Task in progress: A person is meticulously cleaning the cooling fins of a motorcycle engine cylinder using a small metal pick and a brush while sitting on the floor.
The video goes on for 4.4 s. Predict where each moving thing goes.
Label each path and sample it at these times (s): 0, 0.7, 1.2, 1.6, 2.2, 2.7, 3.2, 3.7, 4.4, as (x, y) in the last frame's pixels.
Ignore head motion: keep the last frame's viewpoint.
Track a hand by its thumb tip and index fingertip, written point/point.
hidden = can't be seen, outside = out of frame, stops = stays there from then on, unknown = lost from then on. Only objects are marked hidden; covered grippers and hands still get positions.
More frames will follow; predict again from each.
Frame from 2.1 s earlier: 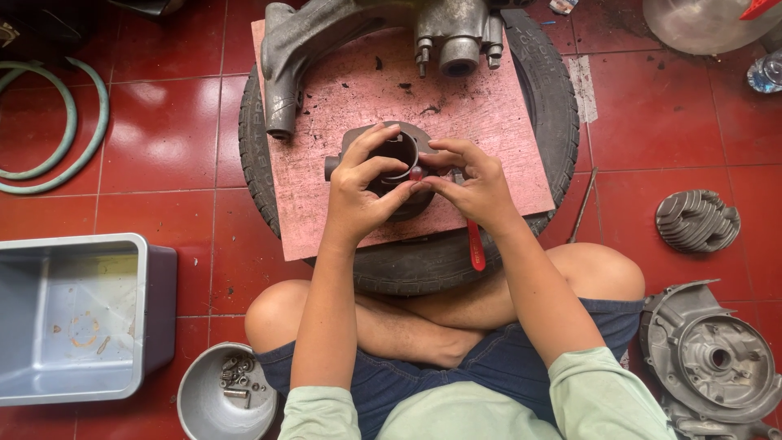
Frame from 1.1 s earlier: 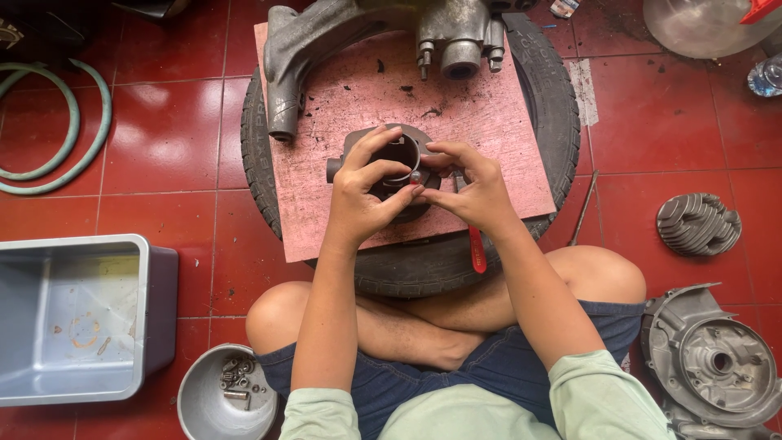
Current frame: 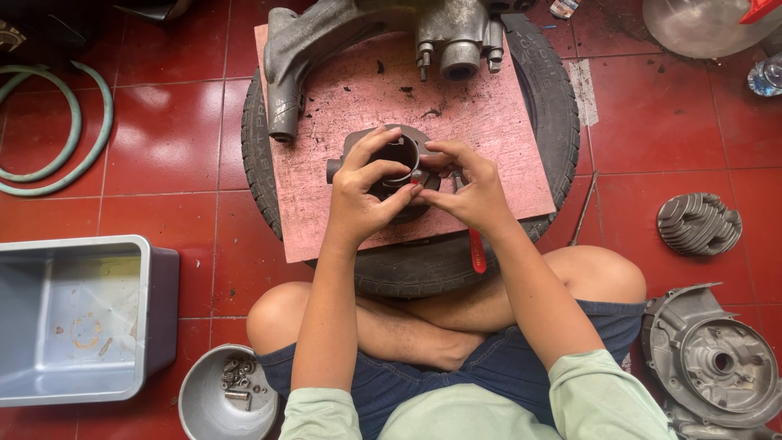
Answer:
finned engine cylinder: (392, 167) (392, 168) (392, 166) (393, 168) (398, 170) (398, 174) (403, 181) stops
red-handled metal pick: (419, 177) (419, 178) (419, 177) (414, 185) (461, 154) (442, 171) (450, 163) (430, 169) (426, 179)
left hand: (421, 184)/(409, 172) (421, 185)/(408, 173) (421, 185)/(407, 176) (400, 192)/(396, 124) (419, 175)/(386, 124) (414, 191)/(393, 128) (431, 182)/(390, 145) (421, 176)/(397, 137) (436, 180)/(427, 149)
right hand: (412, 195)/(426, 144) (414, 192)/(427, 144) (409, 196)/(423, 149) (414, 193)/(421, 160) (457, 161)/(463, 148) (435, 177)/(442, 162) (450, 169)/(453, 151) (426, 177)/(432, 161) (418, 193)/(426, 163)

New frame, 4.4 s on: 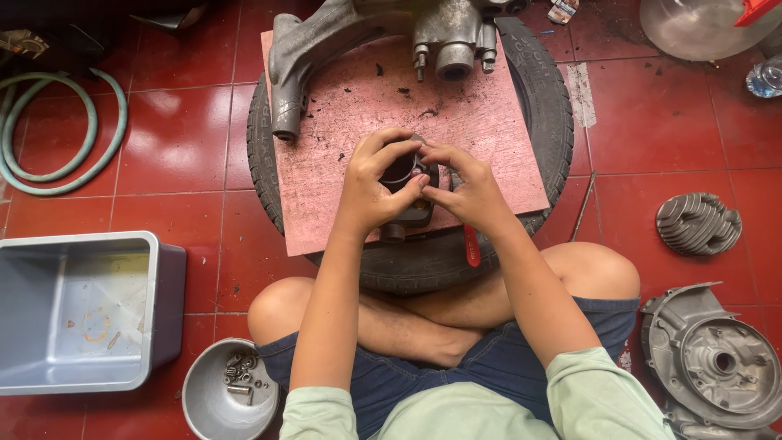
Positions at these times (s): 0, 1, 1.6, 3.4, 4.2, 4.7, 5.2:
left hand: (431, 177)/(422, 147) (422, 160)/(419, 141) (423, 162)/(420, 141) unknown
right hand: (414, 191)/(422, 161) (409, 185)/(426, 174) (412, 179)/(422, 165) (418, 172)/(422, 167) (417, 175)/(421, 168) (411, 182)/(421, 169) (413, 183)/(422, 168)

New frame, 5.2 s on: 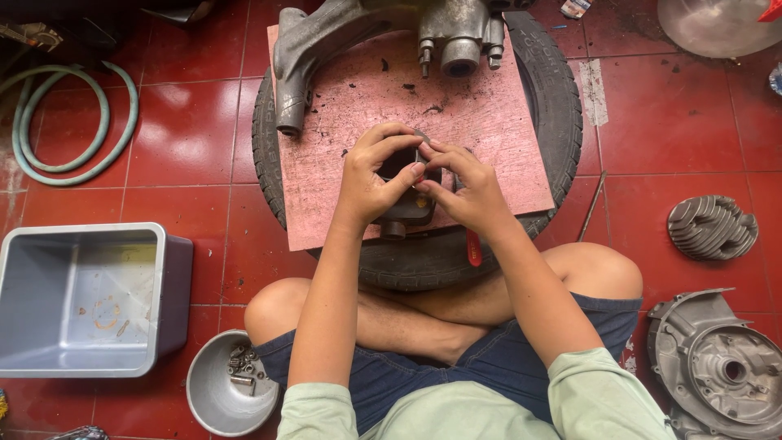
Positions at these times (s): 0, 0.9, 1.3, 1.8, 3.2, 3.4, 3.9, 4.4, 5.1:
finned engine cylinder: (398, 172) (399, 173) (400, 173) (400, 173) (401, 175) (401, 175) (400, 179) (400, 179) (385, 184)
red-handled metal pick: (422, 180) (421, 182) (422, 182) (422, 182) (423, 182) (422, 184) (422, 180) (460, 168) (363, 180)
left hand: (426, 165)/(424, 143) (428, 168)/(426, 144) (429, 171)/(425, 145) (428, 169)/(426, 144) (429, 167)/(427, 145) (426, 167)/(426, 145) (375, 151)/(417, 137) (351, 173)/(366, 157) (383, 192)/(376, 179)
right hand: (418, 183)/(428, 168) (427, 175)/(426, 164) (424, 180)/(427, 162) (416, 190)/(427, 164) (424, 185)/(424, 166) (435, 172)/(426, 165) (419, 188)/(423, 176) (456, 174)/(463, 167) (361, 189)/(366, 174)

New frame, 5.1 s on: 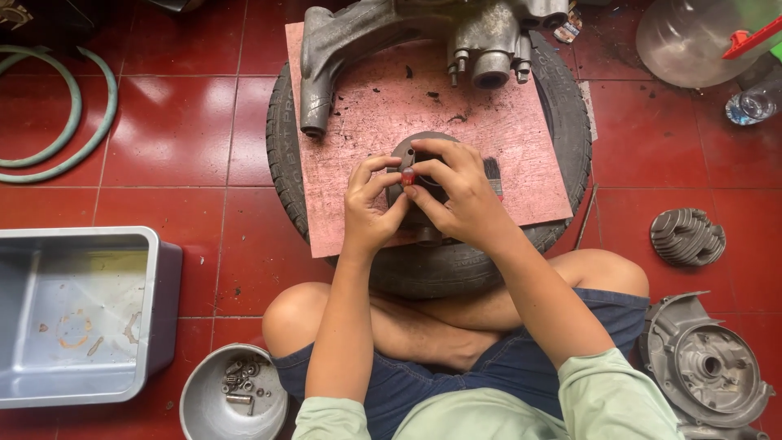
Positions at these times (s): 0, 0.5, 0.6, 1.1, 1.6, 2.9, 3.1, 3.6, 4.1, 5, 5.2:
finned engine cylinder: (423, 183) (425, 182) (425, 181) (431, 181) (432, 183) (442, 175) (441, 169) (438, 170) (438, 162) (425, 157) (426, 158)
red-handled metal pick: (408, 178) (401, 178) (400, 176) (409, 171) (407, 174) (488, 163) (518, 169) (492, 211) (469, 225) (474, 217) (485, 210)
left hand: (416, 191)/(411, 178) (416, 195)/(412, 175) (413, 192)/(412, 174) (412, 188)/(410, 173) (415, 186)/(410, 173) (443, 190)/(416, 157) (487, 185)/(413, 150) (447, 182)/(415, 128) (450, 175)/(416, 128) (450, 163)/(397, 88) (447, 166)/(413, 112)
right hand: (405, 187)/(412, 172) (396, 187)/(404, 177) (395, 189)/(400, 177) (398, 181)/(411, 172) (399, 182)/(411, 176) (509, 167)/(522, 149) (528, 171)/(561, 159) (491, 220)/(493, 202) (467, 229)/(461, 226) (483, 219)/(478, 208) (485, 215)/(480, 208)

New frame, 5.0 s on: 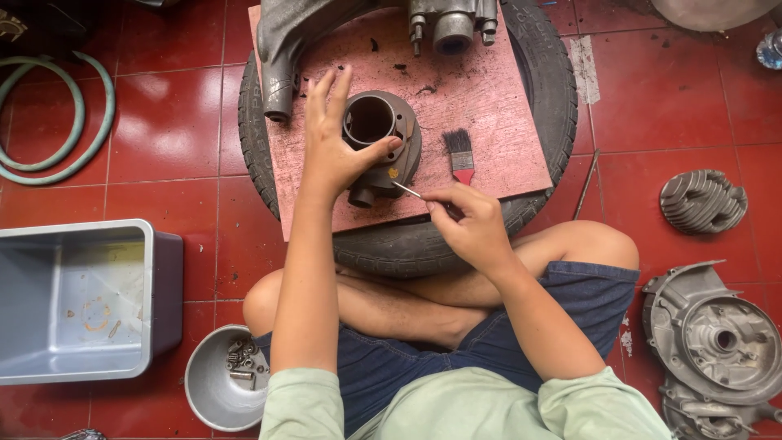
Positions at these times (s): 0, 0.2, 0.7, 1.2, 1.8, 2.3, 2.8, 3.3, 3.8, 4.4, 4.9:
finned engine cylinder: (378, 141) (379, 141) (379, 139) (369, 151) (377, 148) (378, 151) (379, 158) (374, 158) (374, 165) (394, 181) (396, 179)
red-handled metal pick: (429, 199) (440, 191) (444, 195) (454, 191) (416, 219) (430, 198) (417, 216) (433, 205) (448, 191) (455, 186) (455, 179)
left hand: (407, 145)/(346, 70) (403, 148)/(365, 93) (404, 134)/(349, 82) (390, 140)/(351, 99) (406, 143)/(363, 105) (403, 140)/(359, 103) (402, 157)/(375, 111) (403, 146)/(360, 117) (406, 163)/(365, 121) (369, 174)/(344, 145) (365, 182)/(341, 150)
right hand: (439, 201)/(431, 189) (440, 196)/(434, 189) (444, 199)/(436, 195) (454, 197)/(448, 190) (417, 226)/(408, 222) (423, 208)/(415, 202) (422, 214)/(414, 210) (437, 206)/(428, 202) (444, 198)/(436, 191) (452, 179)/(446, 166) (433, 190)/(445, 156)

